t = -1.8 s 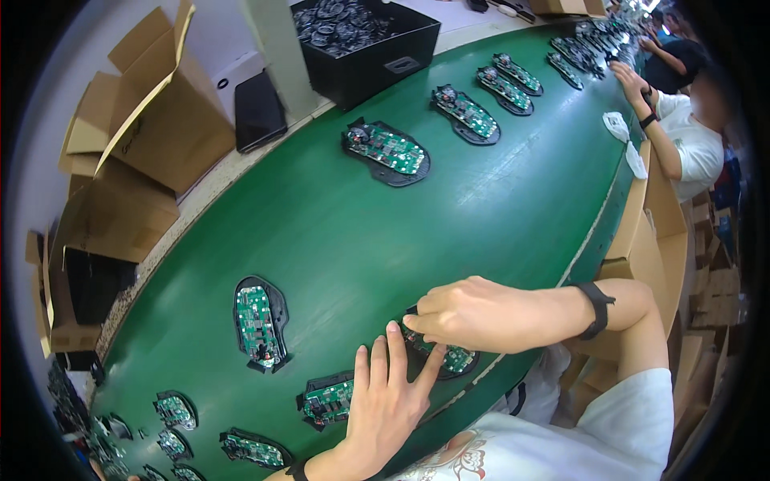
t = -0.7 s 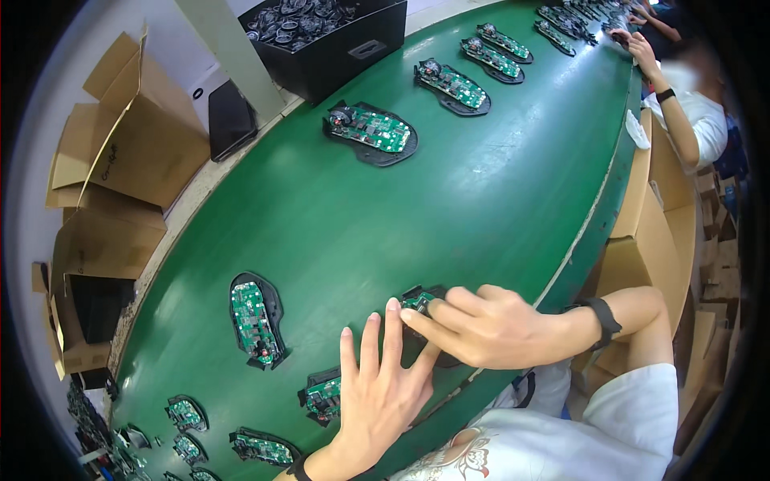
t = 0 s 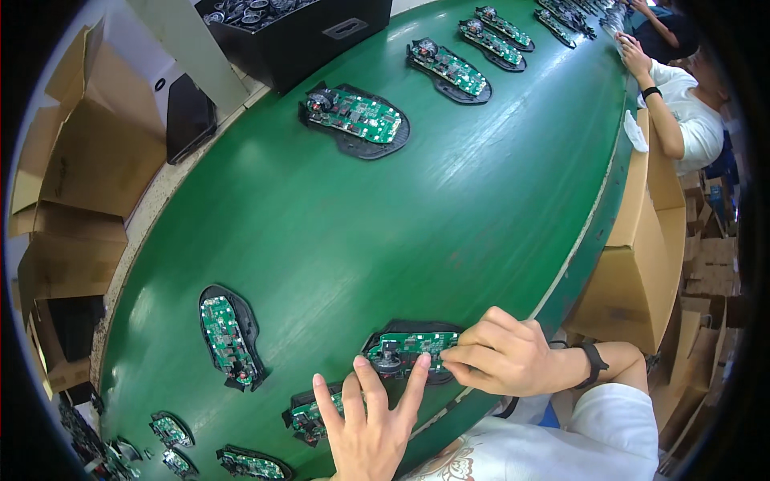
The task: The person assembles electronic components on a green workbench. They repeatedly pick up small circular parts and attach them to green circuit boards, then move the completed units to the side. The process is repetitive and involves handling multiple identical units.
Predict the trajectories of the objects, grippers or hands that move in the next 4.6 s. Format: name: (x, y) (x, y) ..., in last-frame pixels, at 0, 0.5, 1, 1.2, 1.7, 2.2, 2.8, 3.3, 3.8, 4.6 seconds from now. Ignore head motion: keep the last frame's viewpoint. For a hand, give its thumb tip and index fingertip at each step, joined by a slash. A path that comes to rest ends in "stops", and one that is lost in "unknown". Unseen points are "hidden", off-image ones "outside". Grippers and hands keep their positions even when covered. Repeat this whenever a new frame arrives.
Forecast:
mouse base with green circuit board: (415, 350) (414, 352) (289, 258) (280, 263) stops
mouse base with green circuit board: (322, 414) (322, 414) (337, 397) (308, 412) (308, 410) (161, 388) (165, 372) stops
mouse base with green circuit board: (231, 337) (231, 337) (231, 337) (231, 337) (231, 337) (231, 337) (266, 299) (330, 407) (325, 425) (300, 446)
handful of small scroll wheels: hidden hidden hidden hidden hidden hidden outside (229, 345) (222, 374) (222, 374)
small round scroll wheel: (387, 356) (390, 358) (260, 233) (244, 249) stops
left hand: (398, 395)/(423, 355) (396, 405)/(412, 358) (364, 412)/(371, 384) (338, 427)/(350, 406) (349, 421)/(348, 404) (203, 402)/(175, 375) (306, 338)/(275, 293) (345, 418)/(350, 407) (351, 440)/(355, 419) unknown
right hand: (450, 360)/(450, 352) (464, 370)/(450, 352) (358, 268)/(346, 226) (265, 56)/(286, 38) outside (294, 17)/(293, 11) outside (234, 367)/(218, 352) (258, 353)/(222, 340) (322, 418)/(295, 416)

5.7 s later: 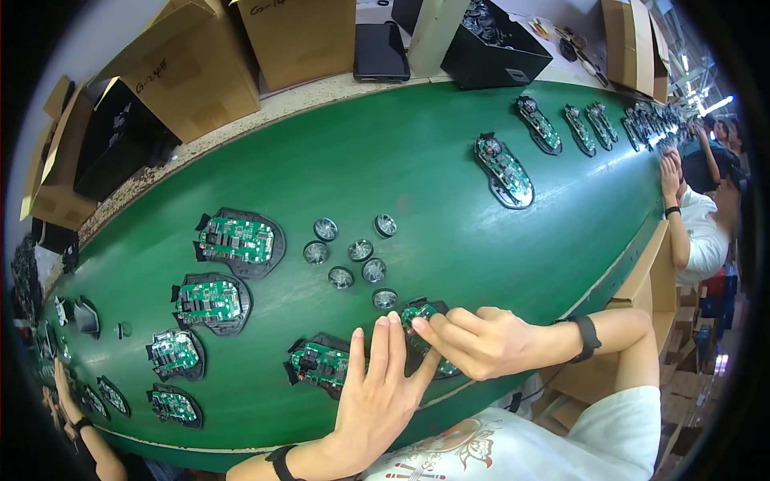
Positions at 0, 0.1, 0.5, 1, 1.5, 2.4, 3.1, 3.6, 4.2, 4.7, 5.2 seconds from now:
mouse base with green circuit board: (430, 339) (433, 338) (430, 341) (433, 331) (425, 341) (418, 170) stops
mouse base with green circuit board: (324, 363) (324, 363) (324, 363) (324, 363) (324, 363) (362, 369) (370, 375) (364, 377) (363, 374) (359, 380) (358, 378)
small round scroll wheel: (419, 333) (420, 333) (410, 337) (419, 329) (404, 340) (402, 144) stops
small round scroll wheel: (384, 299) (384, 299) (384, 299) (384, 299) (384, 299) (386, 226) (357, 362) (353, 365) (355, 368) (347, 374) (343, 377)
left hand: (409, 374)/(434, 345) (409, 373)/(433, 344) (400, 378)/(427, 344) (389, 384)/(433, 346) (396, 381)/(429, 343) (359, 410)/(372, 375) (361, 407)/(377, 372) (363, 408)/(377, 370) (361, 403)/(371, 373) (347, 413)/(370, 380) (346, 414)/(371, 381)
right hand: (451, 338)/(421, 318) (455, 338)/(425, 320) (471, 335)/(457, 314) (450, 366)/(453, 355) (448, 375)/(448, 356) (404, 247)/(386, 213) (393, 368)/(355, 350) (394, 371)/(352, 351) (399, 380)/(360, 359) (411, 380)/(403, 371) (394, 397)/(390, 390)

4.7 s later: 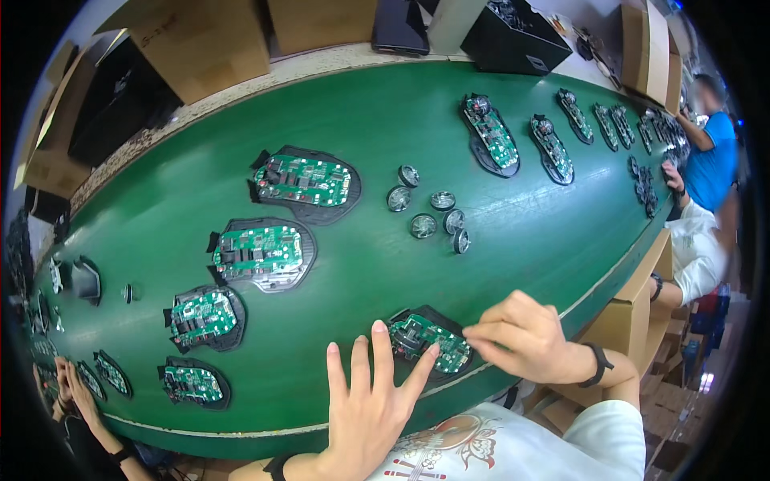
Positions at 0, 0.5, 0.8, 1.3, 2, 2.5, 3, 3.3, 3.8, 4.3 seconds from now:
mouse base with green circuit board: (304, 183) (304, 183) (304, 183) (304, 183) (304, 183) (312, 180) (394, 354) (393, 360) (396, 360) (400, 357)
mouse base with green circuit board: (430, 340) (423, 340) (423, 348) (474, 313) (425, 150) stops
handful of small scroll wheels: (431, 210) (431, 210) (431, 210) (423, 204) (269, 350) stops
small round scroll wheel: (409, 337) (401, 341) (401, 343) (459, 299) (415, 122) (418, 121) stops
small round scroll wheel: hidden hidden hidden hidden (376, 148) (379, 144) (471, 305) (390, 343) (390, 337) (394, 335)
left hand: (401, 382)/(433, 342) (396, 384)/(434, 343) (395, 385)/(431, 337) (454, 239)/(457, 196) (300, 361)/(292, 356) (323, 231)/(318, 173) (367, 380)/(405, 348) (364, 386)/(396, 356) (375, 382)/(403, 350) (376, 377)/(405, 348)
right hand: (473, 341)/(470, 329) (448, 362)/(449, 353) (443, 382)/(436, 361) (476, 341)/(476, 320) (422, 187)/(418, 147) (389, 162)/(371, 139) (448, 309)/(432, 303) (412, 339)/(376, 324) (414, 345)/(382, 317) (408, 337)/(393, 310)

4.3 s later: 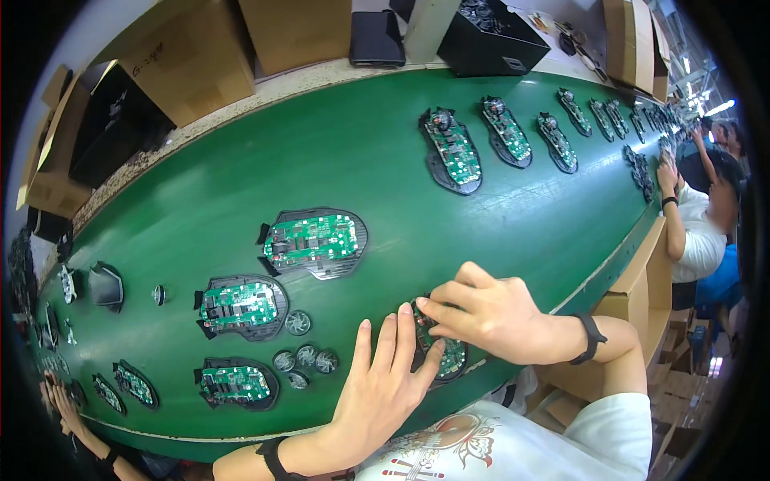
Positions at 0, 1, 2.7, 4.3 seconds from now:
mouse base with green circuit board: (438, 343) (424, 335) (416, 341) (457, 146)
mouse base with green circuit board: (313, 242) (313, 242) (322, 237) (395, 300)
small round scroll wheel: (427, 325) (401, 336) (393, 337) (447, 120)
left hand: (410, 369)/(436, 338) (389, 380)/(426, 340) (303, 337)/(322, 269) (385, 391)/(409, 362)
right hand: (440, 326)/(426, 300) (454, 355)/(455, 343) (428, 384)/(437, 330) (336, 309)/(304, 297)

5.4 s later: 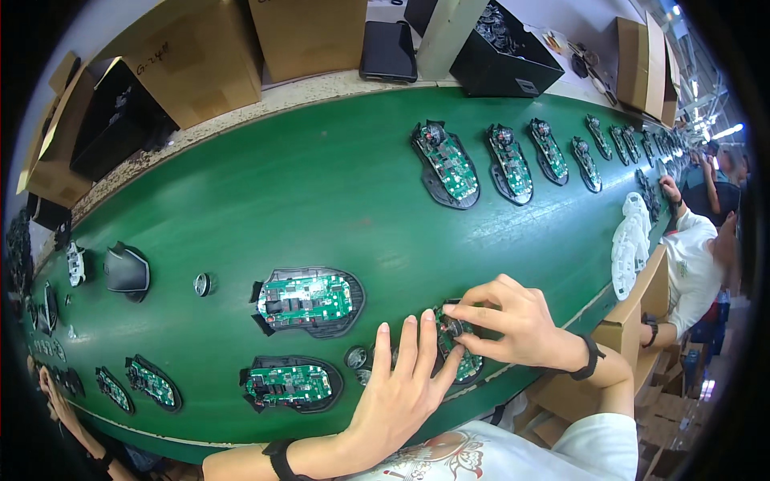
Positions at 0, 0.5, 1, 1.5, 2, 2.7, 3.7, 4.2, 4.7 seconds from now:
mouse base with green circuit board: (457, 344) (462, 341) (456, 331) (439, 331) (439, 324) (368, 172) stops
mouse base with green circuit board: (291, 382) (291, 382) (291, 382) (291, 382) (291, 382) (296, 377) (275, 386) (283, 381) (279, 381)
small round scroll wheel: (452, 325) (456, 323) (445, 321) (424, 327) (419, 318) (350, 147) stops
small round scroll wheel: hidden hidden hidden hidden hidden (373, 347) (253, 369) (259, 365) (251, 371)
left hand: (428, 376)/(455, 344) (431, 373)/(456, 343) (419, 374)/(451, 336) (401, 376)/(438, 345) (391, 381)/(423, 334) (328, 406)/(331, 363) (300, 408)/(304, 376) stops
right hand: (463, 335)/(449, 309) (471, 336)/(454, 309) (482, 330)/(471, 305) (459, 359)/(465, 346) (465, 363)/(460, 337) (375, 343)/(372, 314) (313, 373)/(272, 344) (313, 373)/(277, 345) (315, 371)/(271, 338)

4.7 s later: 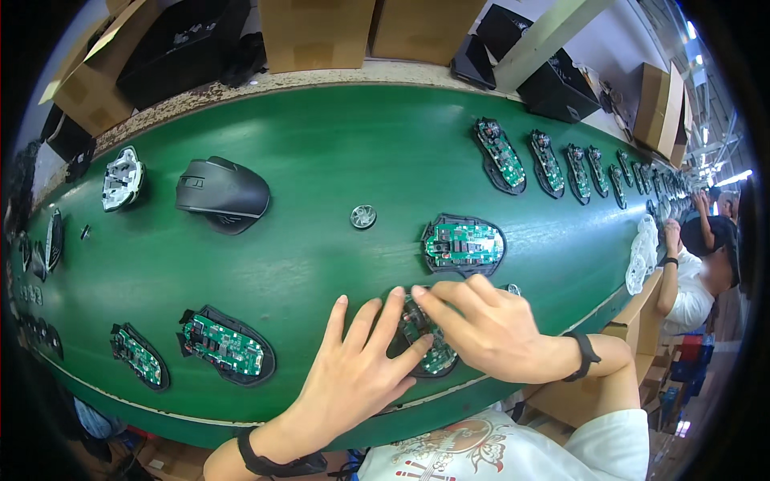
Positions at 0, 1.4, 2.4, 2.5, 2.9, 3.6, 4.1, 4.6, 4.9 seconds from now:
mouse base with green circuit board: (463, 244) (463, 244) (463, 244) (463, 244) (458, 246) (387, 330) (393, 335) stops
mouse base with green circuit board: (427, 332) (412, 339) (335, 262) (322, 240) (308, 180) stops
small round scroll wheel: (414, 319) (394, 334) (311, 241) (300, 218) (300, 149) stops
small round scroll wheel: (362, 216) (362, 216) (362, 216) (362, 216) (362, 216) (376, 213) (379, 320) (376, 313) (374, 313)
left hand: (400, 377)/(426, 337) (371, 383)/(425, 346) (321, 298)/(327, 263) (306, 274)/(314, 239) (438, 291)/(468, 262) (378, 364)/(420, 336) (365, 379)/(394, 340) stops
right hand: (449, 325)/(423, 286) (442, 366)/(438, 351) (510, 286)/(511, 262) (513, 285)/(514, 261) (444, 214)/(417, 195) (393, 230)/(370, 215) (396, 336)/(376, 305) (407, 324)/(378, 302) (406, 326)/(376, 301)

